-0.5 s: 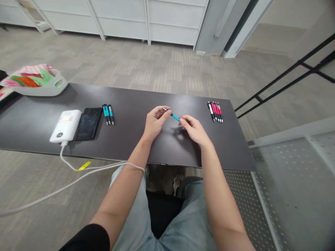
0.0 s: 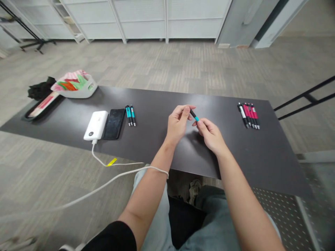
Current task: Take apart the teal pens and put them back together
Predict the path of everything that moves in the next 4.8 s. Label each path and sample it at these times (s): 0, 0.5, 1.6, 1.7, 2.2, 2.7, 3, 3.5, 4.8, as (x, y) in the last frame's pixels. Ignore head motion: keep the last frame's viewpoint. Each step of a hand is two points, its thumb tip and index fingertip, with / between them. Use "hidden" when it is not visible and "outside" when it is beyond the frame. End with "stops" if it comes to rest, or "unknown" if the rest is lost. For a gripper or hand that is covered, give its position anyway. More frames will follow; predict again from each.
teal pen barrel: (197, 120) (200, 121) (208, 122) (209, 122) (208, 121) (201, 122) (201, 119) (201, 119) (203, 122)
black pen grip: (193, 114) (194, 115) (200, 116) (200, 115) (199, 115) (198, 114) (197, 111) (194, 112) (194, 113)
left hand: (191, 105)/(195, 109) (192, 104)/(191, 107) (186, 110)/(187, 109) (183, 115)/(184, 114) (185, 123)/(183, 118) (206, 110)/(203, 113) (204, 105)/(201, 111) (201, 105)/(198, 111) (202, 106)/(193, 113)
right hand: (195, 120)/(195, 129) (199, 119)/(197, 126) (202, 122)/(204, 120) (203, 122)/(204, 120) (201, 120)/(201, 120) (203, 120)/(194, 129) (199, 119)/(192, 123) (195, 120)/(191, 117) (196, 120)/(195, 119)

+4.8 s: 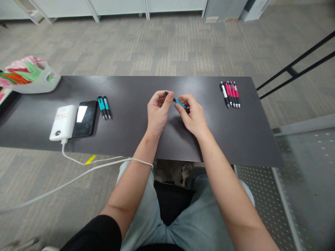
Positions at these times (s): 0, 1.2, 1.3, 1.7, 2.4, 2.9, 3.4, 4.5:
teal pen barrel: (182, 105) (194, 102) (199, 100) (197, 101) (191, 107) (198, 104) stops
black pen grip: (170, 96) (169, 101) (171, 105) (166, 108) stops
small pen spring: hidden (177, 90) (182, 87) (180, 91) (175, 106) hidden hidden (174, 106)
white ink refill: hidden (184, 95) (189, 92) (186, 95) (181, 106) (187, 100) stops
left hand: (177, 87)/(169, 96) (173, 101)/(168, 97) (173, 106)/(171, 102) (173, 113)/(169, 103) (175, 107)/(174, 106) (167, 98)/(167, 98) (162, 91)/(162, 95) (173, 108)/(177, 104)
right hand: (172, 103)/(174, 103) (184, 97)/(185, 99) (189, 94)/(188, 97) (188, 98)/(187, 100) (182, 108)/(182, 110) (188, 102)/(189, 104) stops

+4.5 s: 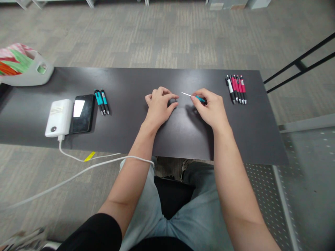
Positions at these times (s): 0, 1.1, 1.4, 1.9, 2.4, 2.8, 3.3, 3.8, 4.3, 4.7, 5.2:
teal pen barrel: (201, 100) (202, 99) (197, 103) (192, 105) (188, 107) (194, 98) (197, 104) (196, 102) (195, 100) (193, 99) (191, 103)
white ink refill: (188, 95) (177, 93) (184, 102) (184, 102) (179, 104) stops
left hand: (175, 104)/(179, 99) (171, 87)/(168, 93) (183, 102)/(176, 107) (171, 109)/(168, 94) (173, 108)/(172, 100) (174, 108)/(175, 97) (180, 110)/(185, 103) (180, 108)/(183, 101) (179, 106)/(181, 99) (170, 93)/(170, 89) (171, 96)/(170, 91)
right hand: (191, 98)/(190, 99) (192, 96)/(192, 98) (186, 101)/(186, 104) (181, 108)/(180, 107) (178, 109)/(176, 108) (190, 98)/(187, 98) (189, 104)/(189, 99) (189, 105)/(193, 93) (188, 106)/(191, 88) (190, 101)/(185, 102) (184, 106)/(181, 103)

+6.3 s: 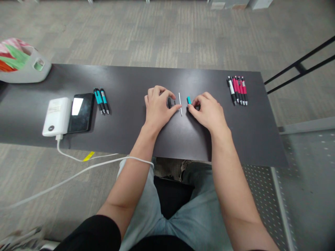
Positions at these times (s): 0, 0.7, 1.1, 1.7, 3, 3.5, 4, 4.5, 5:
teal pen barrel: (190, 102) (203, 89) (200, 89) (194, 97) (165, 89) (166, 95) (167, 100) (170, 101) (165, 92)
small pen spring: (175, 102) (175, 102) (175, 102) (175, 102) (175, 102) (176, 103) (186, 89) (180, 94) (171, 81)
white ink refill: (181, 104) (190, 113) (173, 84) (176, 95) (161, 77) (172, 88) (177, 94) (178, 96) (169, 84)
left hand: (179, 104)/(175, 100) (184, 113)/(179, 117) (161, 92)/(161, 92) (161, 96)/(164, 97) (172, 84)/(165, 86) (172, 94)/(169, 94) (175, 100)/(173, 97) (178, 101)/(175, 99) (172, 91)/(165, 89)
right hand: (187, 105)/(194, 108) (202, 95)/(204, 94) (197, 92)/(200, 88) (192, 99)/(188, 96) (176, 107)/(177, 104) (176, 105)/(175, 105) (184, 85)/(188, 87) (174, 93)/(183, 88) (170, 103)/(171, 96)

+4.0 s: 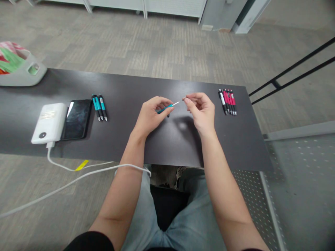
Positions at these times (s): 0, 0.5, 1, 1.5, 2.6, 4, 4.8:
teal pen barrel: (166, 109) (168, 110) (164, 101) (162, 102) (162, 107) (163, 109) (166, 108)
black pen grip: (169, 115) (169, 115) (169, 115) (172, 113) (182, 100) (175, 108) (179, 107)
small pen spring: (184, 99) (178, 104) (170, 92) (168, 92) (174, 102) hidden hidden
white ink refill: (175, 104) (176, 105) (168, 95) (167, 95) (171, 103) hidden hidden
left hand: (173, 109)/(171, 106) (176, 110)/(173, 108) (170, 100)/(164, 98) (169, 100)/(163, 99) (171, 107)/(167, 106) (175, 110)/(168, 110) (171, 108)/(169, 109)
right hand: (182, 96)/(185, 97) (173, 103)/(180, 98) (169, 112)/(169, 105) (173, 118)/(168, 110) (181, 94)/(184, 96) (173, 103)/(180, 113) (176, 99)/(187, 113)

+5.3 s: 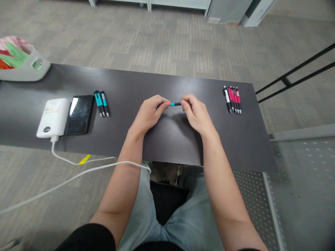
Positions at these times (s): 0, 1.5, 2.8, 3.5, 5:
teal pen barrel: (169, 105) (158, 98) (164, 101) (166, 104) (166, 103)
black pen grip: (178, 104) (172, 92) (178, 98) (180, 104) (180, 102)
silver pen tip: hidden (180, 98) (186, 97) (187, 104) hidden
left hand: (169, 102)/(170, 107) (165, 94)/(163, 97) (170, 98)/(168, 102) (171, 105)/(172, 105) (170, 103)/(171, 103)
right hand: (177, 101)/(180, 105) (178, 99)/(177, 98) (182, 94)/(183, 92) (183, 94)/(188, 109) (180, 94)/(189, 108)

